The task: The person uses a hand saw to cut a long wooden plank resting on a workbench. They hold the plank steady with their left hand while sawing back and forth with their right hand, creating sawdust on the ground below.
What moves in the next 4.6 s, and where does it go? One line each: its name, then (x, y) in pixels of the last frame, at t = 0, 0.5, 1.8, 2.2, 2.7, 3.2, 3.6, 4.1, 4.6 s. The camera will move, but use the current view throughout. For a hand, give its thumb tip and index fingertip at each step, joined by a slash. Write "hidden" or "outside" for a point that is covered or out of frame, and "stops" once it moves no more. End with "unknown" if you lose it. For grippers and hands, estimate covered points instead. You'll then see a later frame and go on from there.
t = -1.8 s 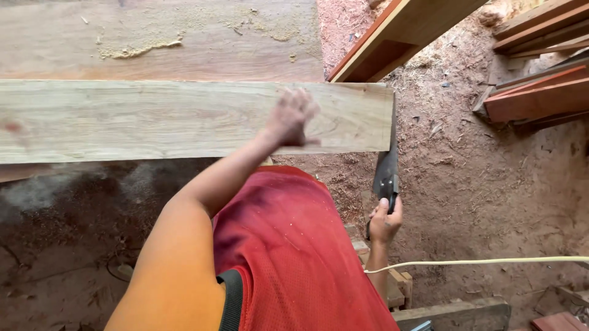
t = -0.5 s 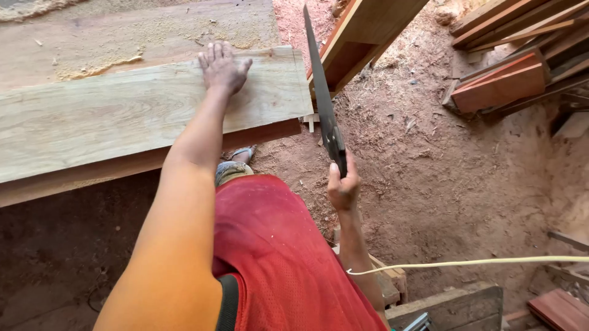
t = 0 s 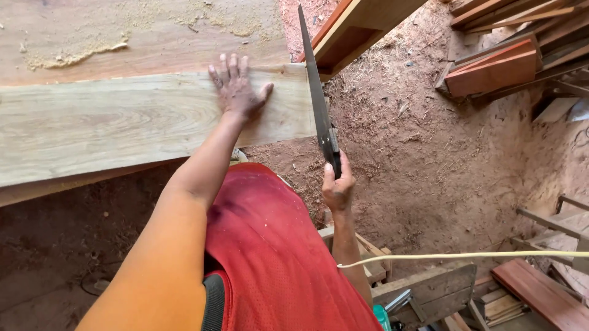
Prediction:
hand saw with black handle: (319, 103) (324, 126) (315, 87) (320, 133) (312, 66) (322, 125) (319, 108) (312, 67) (314, 83)
long pale wooden plank: (158, 120) (181, 119) (203, 115) (195, 115) (186, 114) (193, 112) (191, 110) (176, 113) (184, 112)
left hand: (272, 84)/(245, 56) (295, 76)/(280, 64) (294, 75)/(284, 58) (294, 77)/(283, 67) (294, 72)/(283, 64) stops
right hand: (330, 166)/(339, 151) (338, 191)/(343, 172) (324, 121)/(328, 109) (336, 197)/(332, 181) (322, 103)/(317, 93) (336, 185)/(336, 169) (331, 165)/(330, 150) (323, 106)/(322, 97) (323, 126)/(328, 110)

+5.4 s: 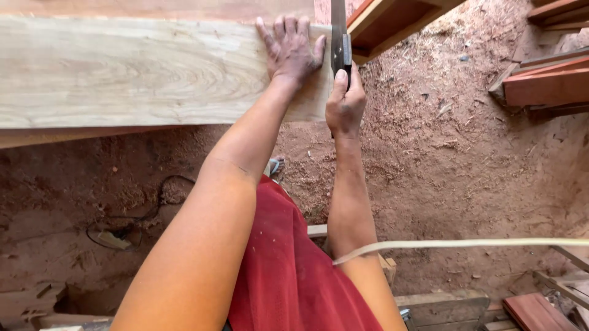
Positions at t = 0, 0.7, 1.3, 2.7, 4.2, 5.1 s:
hand saw with black handle: (340, 26) (343, 37) (345, 48) (343, 49) (339, 92) (339, 68)
long pale wooden plank: (170, 72) (167, 70) (170, 70) (170, 70) (183, 69) (179, 70)
right hand: (343, 72)/(344, 56) (344, 83)/(349, 66) (344, 93)/(346, 74) (342, 99)/(352, 81) (342, 178)/(344, 159) (343, 145)/(344, 126)

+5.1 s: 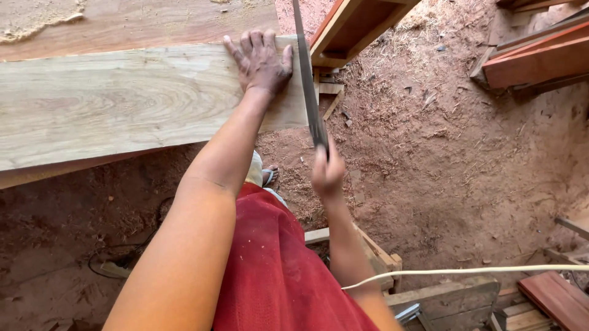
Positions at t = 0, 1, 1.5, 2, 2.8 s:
hand saw with black handle: (307, 78) (302, 53) (309, 84) (318, 146) (309, 78)
long pale wooden plank: (155, 97) (146, 95) (133, 99) (132, 100) (147, 95)
right hand: (321, 151)/(320, 133) (312, 100)/(319, 83) (318, 153)/(316, 138) (330, 232)/(337, 213) (317, 140)/(310, 127)

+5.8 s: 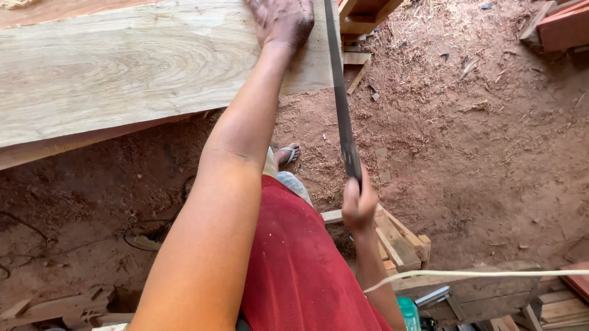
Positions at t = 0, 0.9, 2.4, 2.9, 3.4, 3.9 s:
hand saw with black handle: (341, 99) (338, 65) (343, 124) (335, 4) (337, 59) (341, 104)
long pale wooden plank: (168, 61) (165, 55) (168, 57) (164, 62) (152, 63) (155, 60)
left hand: (297, 11)/outside outside outside outside outside outside
right hand: (353, 182)/(354, 162) (348, 139)/(347, 119) (356, 222)/(362, 202) (343, 58)/(342, 38) (347, 151)/(349, 132) (352, 197)/(352, 180)

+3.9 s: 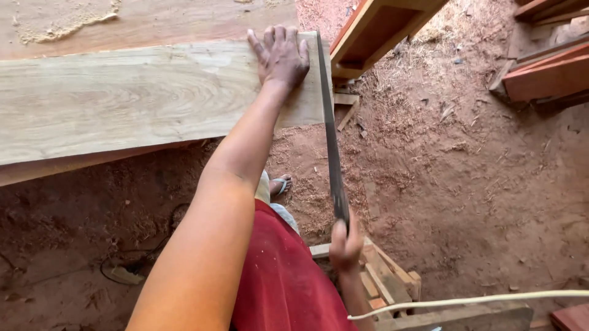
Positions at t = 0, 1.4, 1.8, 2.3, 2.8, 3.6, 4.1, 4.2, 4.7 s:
hand saw with black handle: (331, 138) (334, 158) (326, 67) (324, 49) (328, 127) (328, 117) (327, 77) (328, 80) (335, 169)
left hand: (301, 42)/(290, 34) (302, 43)/(293, 34) (300, 41)/(292, 32) (300, 40)/(292, 34) (297, 44)/(288, 34) (300, 44)/(291, 34) (297, 33)/(287, 21) (303, 42)/(293, 37) (303, 41)/(294, 32)
right hand: (341, 225)/(342, 209) (345, 246)/(350, 226) (334, 137)/(335, 118) (336, 113)/(341, 97) (339, 207)/(341, 188) (338, 196)/(337, 180) (335, 142)/(343, 124) (336, 149)/(345, 132) (346, 257)/(353, 236)

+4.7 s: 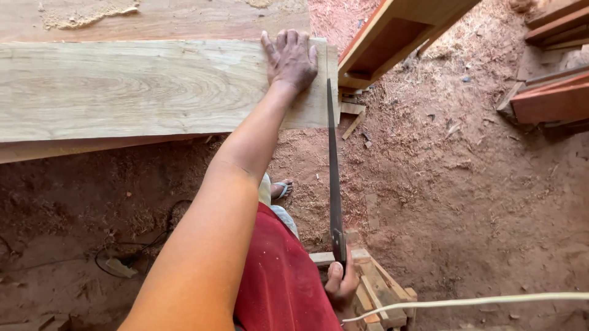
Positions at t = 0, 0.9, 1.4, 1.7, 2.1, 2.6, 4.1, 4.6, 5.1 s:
hand saw with black handle: (334, 177) (333, 90) (334, 154) (332, 84) (330, 79) (332, 64) (330, 79) (333, 167) (336, 113)
long pale wooden plank: (168, 87) (174, 96) (170, 90) (168, 91) (168, 92) (169, 87) (179, 76) (198, 78) (198, 86)
left hand: (312, 49)/(305, 40) (311, 58)/(302, 51) (310, 48)/(301, 42) (311, 49)/(303, 42) (307, 49)/(299, 38) (309, 48)/(302, 39) (308, 42)/(299, 34) (303, 56)/(299, 33) (291, 49)/(299, 38)
right hand: (339, 266)/(347, 246) (337, 153)/(339, 136) (338, 242)/(341, 225) (335, 161)/(337, 145) (334, 145)/(336, 126) (336, 120)/(333, 105) (335, 142)/(343, 127) (339, 253)/(344, 235) (337, 166)/(343, 148)

